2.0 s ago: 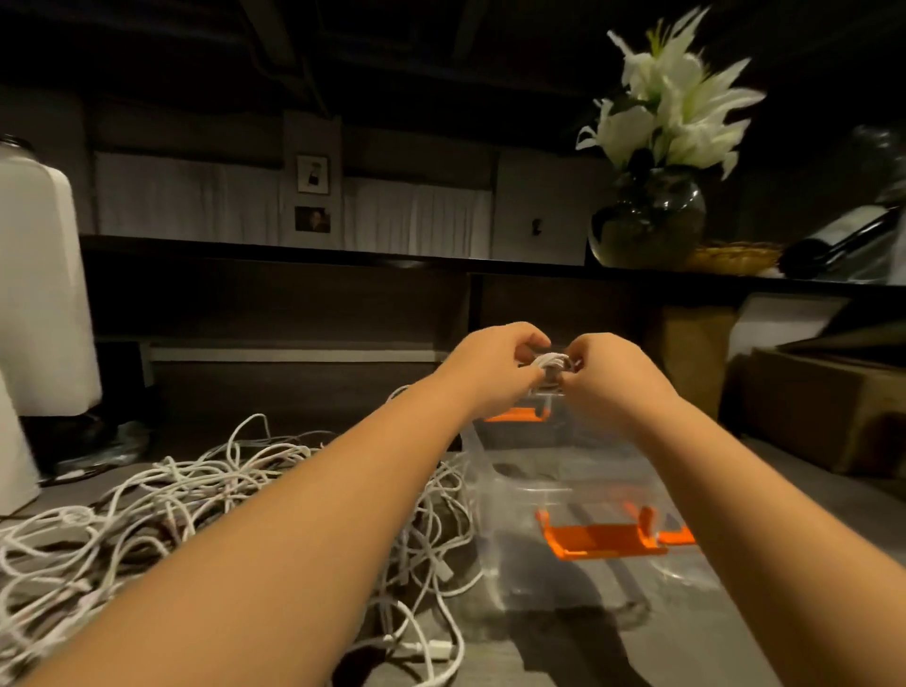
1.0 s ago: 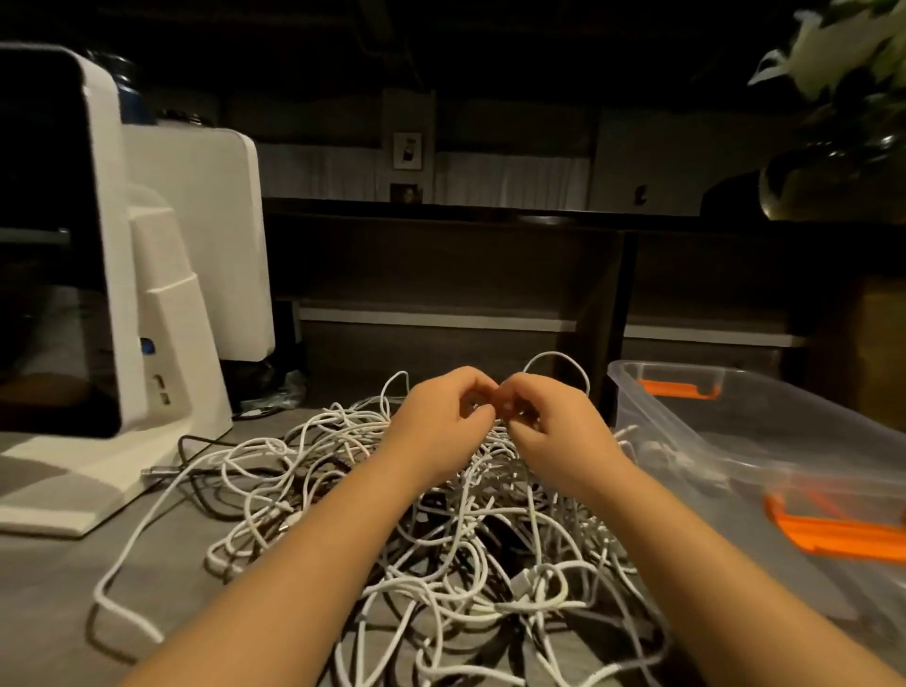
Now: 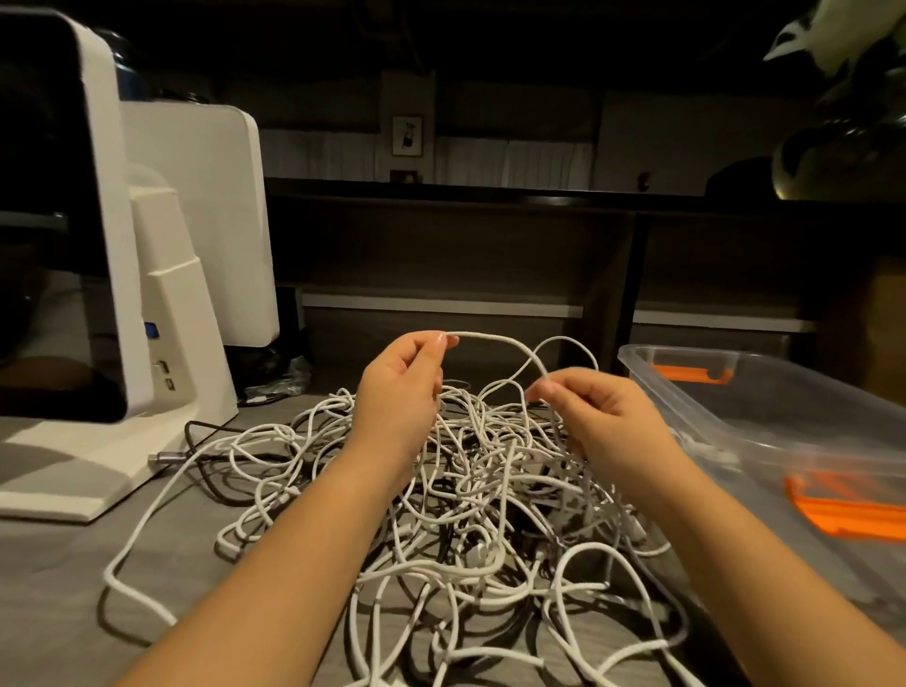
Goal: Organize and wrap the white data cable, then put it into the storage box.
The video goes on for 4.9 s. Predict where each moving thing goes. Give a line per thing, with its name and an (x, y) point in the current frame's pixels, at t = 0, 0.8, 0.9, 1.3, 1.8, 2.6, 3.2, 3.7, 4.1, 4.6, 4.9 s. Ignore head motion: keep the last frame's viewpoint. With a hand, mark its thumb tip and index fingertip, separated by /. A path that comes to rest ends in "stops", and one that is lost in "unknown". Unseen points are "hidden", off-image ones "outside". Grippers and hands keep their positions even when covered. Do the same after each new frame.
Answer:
white USB data cable: (503, 340) (580, 394) (591, 415) (475, 379) (529, 359) (534, 295) (530, 364) (500, 353) (483, 347) (502, 367) (495, 367)
left hand: (436, 335)/(460, 339) (528, 464)/(520, 470) (508, 458)/(504, 469) (475, 359)/(488, 352) (493, 395)/(517, 382) (450, 352)/(471, 342) (494, 448)/(510, 447) (487, 375)/(519, 389) (426, 353)/(454, 344) (473, 395)/(522, 350) (466, 343)/(490, 384)
right hand: (540, 382)/(524, 399) (594, 338)/(558, 331) (598, 334)/(564, 362) (539, 399)/(544, 387) (534, 361)/(517, 370) (579, 351)/(554, 353) (593, 354)/(596, 346) (536, 426)/(479, 383) (512, 462)/(490, 453) (527, 397)/(513, 415) (522, 385)/(514, 403)

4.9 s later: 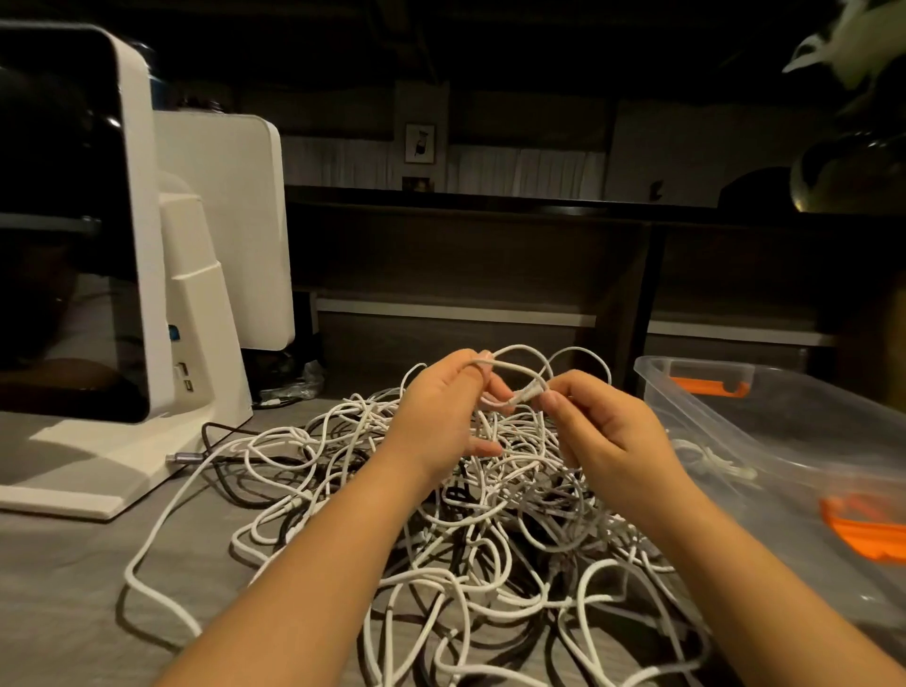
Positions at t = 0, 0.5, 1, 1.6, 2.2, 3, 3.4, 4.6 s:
white USB data cable: (512, 377) (506, 403) (518, 372) (475, 408) (469, 406) (521, 441) (513, 435) (510, 392)
left hand: (483, 353)/(507, 393) (480, 386)/(478, 433) (444, 323)/(483, 329) (410, 322)/(445, 343) (430, 355)/(448, 372) (526, 377)/(556, 443) (528, 378)/(520, 453) (483, 355)/(513, 386)
right hand: (540, 395)/(532, 414) (492, 449)/(494, 453) (521, 411)/(511, 449) (495, 434)/(512, 469) (497, 430)/(502, 440) (504, 441)/(503, 424) (513, 425)/(523, 438) (534, 411)/(544, 444)

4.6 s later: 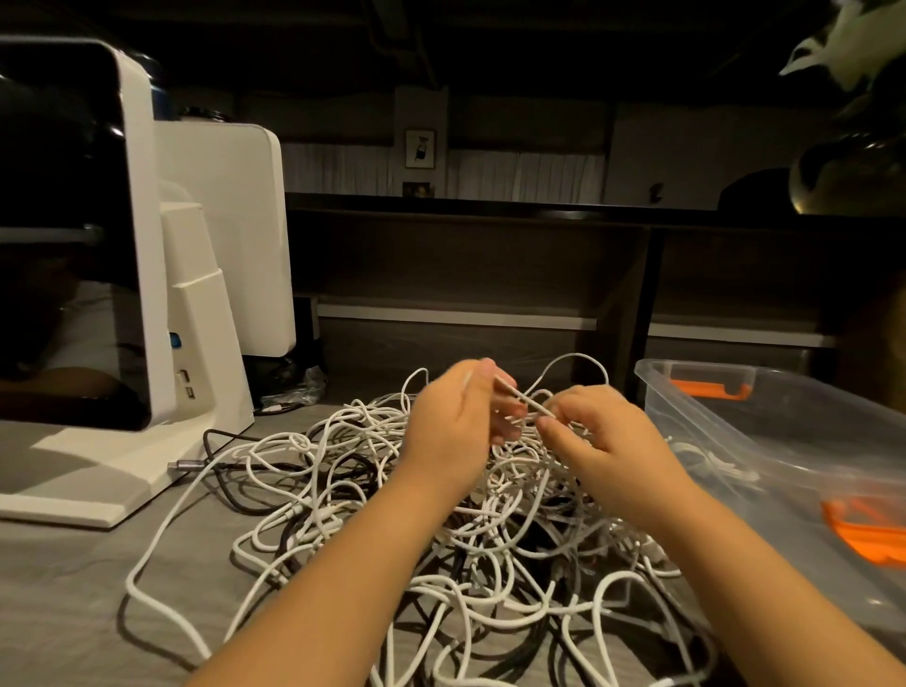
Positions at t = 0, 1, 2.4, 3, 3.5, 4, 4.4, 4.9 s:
white USB data cable: (510, 397) (450, 398) (496, 434) (497, 465) (511, 426) (506, 393) (407, 374) (466, 396)
left hand: (482, 359)/(512, 391) (407, 338)/(446, 344) (509, 354)/(543, 434) (564, 452)/(544, 483) (505, 364)/(514, 420) (494, 360)/(510, 401) (353, 329)/(393, 319) (430, 341)/(469, 342)
right hand: (534, 415)/(544, 449) (484, 461)/(475, 471) (489, 439)/(506, 436) (507, 433)/(502, 434) (525, 407)/(521, 438) (531, 444)/(529, 448) (536, 438)/(539, 431) (500, 431)/(506, 450)

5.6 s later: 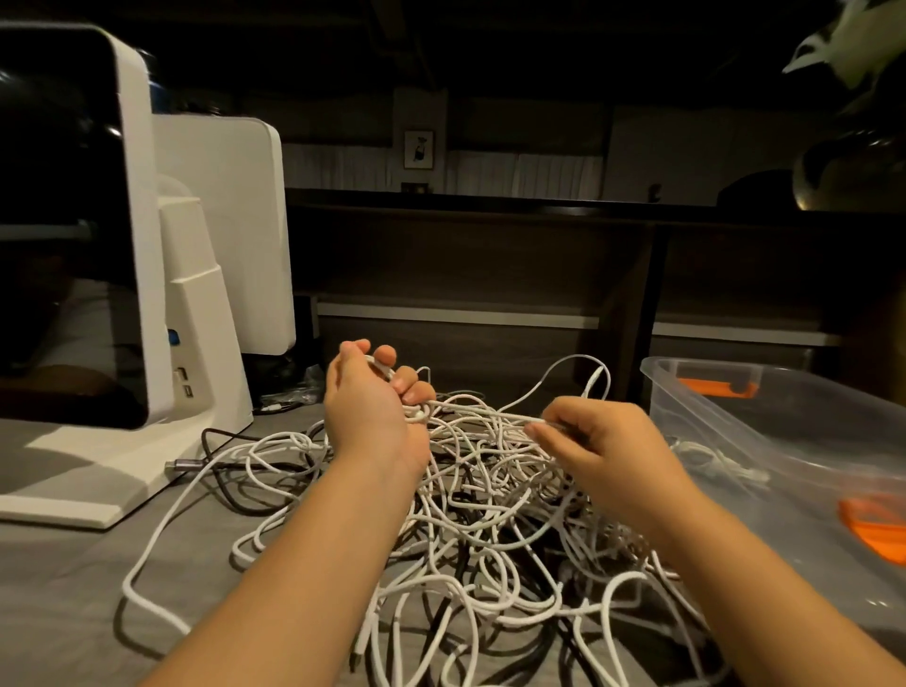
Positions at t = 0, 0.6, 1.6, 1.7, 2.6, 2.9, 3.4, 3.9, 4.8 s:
white USB data cable: (399, 390) (419, 404) (512, 467) (504, 492) (495, 499) (512, 496) (458, 346) (424, 379) (397, 389)
left hand: (351, 345)/(374, 342) (367, 323)/(403, 341) (541, 375)/(568, 456) (568, 425)/(565, 479) (538, 483)/(550, 485) (574, 452)/(576, 508) (412, 315)/(449, 321) (383, 330)/(425, 328) (366, 343)/(395, 336)
right hand: (522, 423)/(543, 455) (492, 483)/(457, 458) (510, 432)/(522, 443) (521, 450)/(526, 457) (511, 442)/(526, 448) (520, 412)/(529, 456) (567, 430)/(559, 432) (496, 424)/(483, 413) (498, 456)/(492, 457)

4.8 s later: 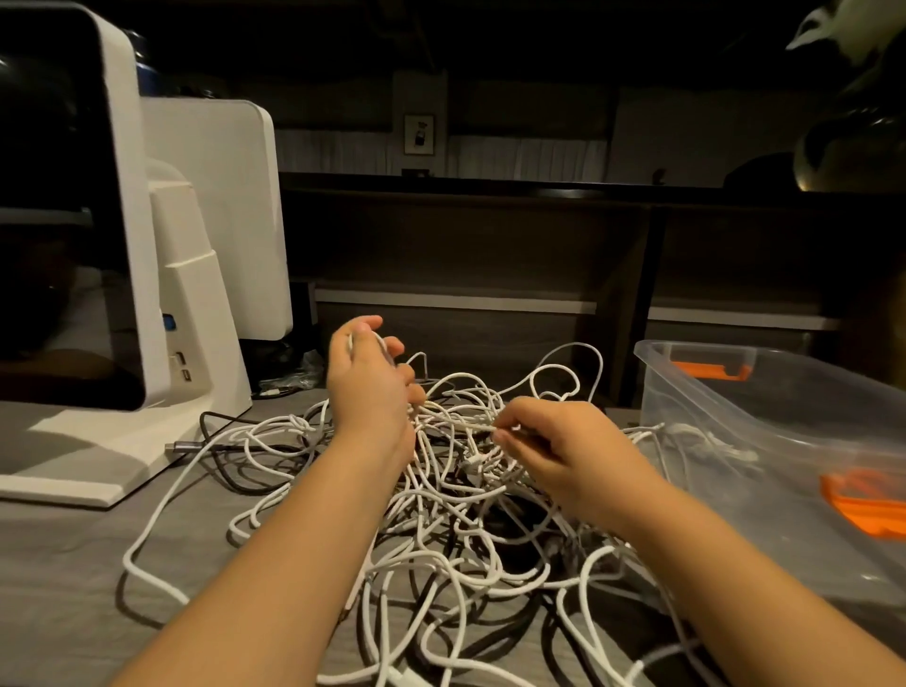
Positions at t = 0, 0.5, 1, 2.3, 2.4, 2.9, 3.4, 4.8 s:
white USB data cable: (389, 371) (477, 389) (496, 470) (446, 358) (485, 372) (523, 418) (518, 427) (522, 408)
left hand: (359, 326)/(388, 319) (462, 338)/(497, 368) (560, 429)/(539, 463) (411, 314)/(447, 327) (459, 331)/(495, 350) (528, 371)/(536, 391) (528, 356)/(545, 381) (546, 404)/(539, 431)
right hand: (489, 436)/(483, 438) (482, 440)/(464, 433) (504, 431)/(505, 422) (550, 374)/(540, 358) (530, 374)/(525, 354) (529, 364)/(506, 394) (518, 388)/(522, 424) (518, 403)/(520, 447)

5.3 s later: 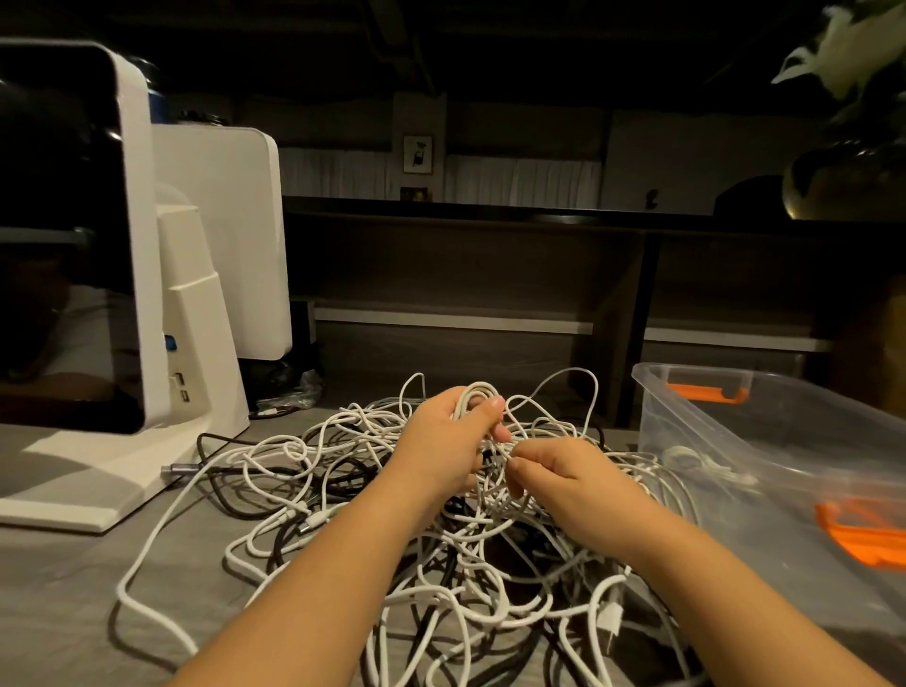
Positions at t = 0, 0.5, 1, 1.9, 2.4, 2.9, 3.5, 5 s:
white USB data cable: (484, 418) (493, 433) (525, 462) (493, 421) (490, 430) (537, 456) (490, 417) (516, 429)
left hand: (498, 398)/(505, 420) (507, 382)/(500, 445) (527, 460)/(530, 488) (486, 396)/(498, 422) (470, 405)/(478, 438) (541, 448)/(541, 474) (476, 394)/(491, 424) (524, 403)/(516, 415)
right hand: (503, 460)/(523, 499) (502, 462)/(466, 452) (515, 429)/(520, 428) (494, 458)/(486, 478) (505, 440)/(493, 445) (527, 419)/(541, 434) (491, 454)/(508, 489) (526, 416)/(517, 428)

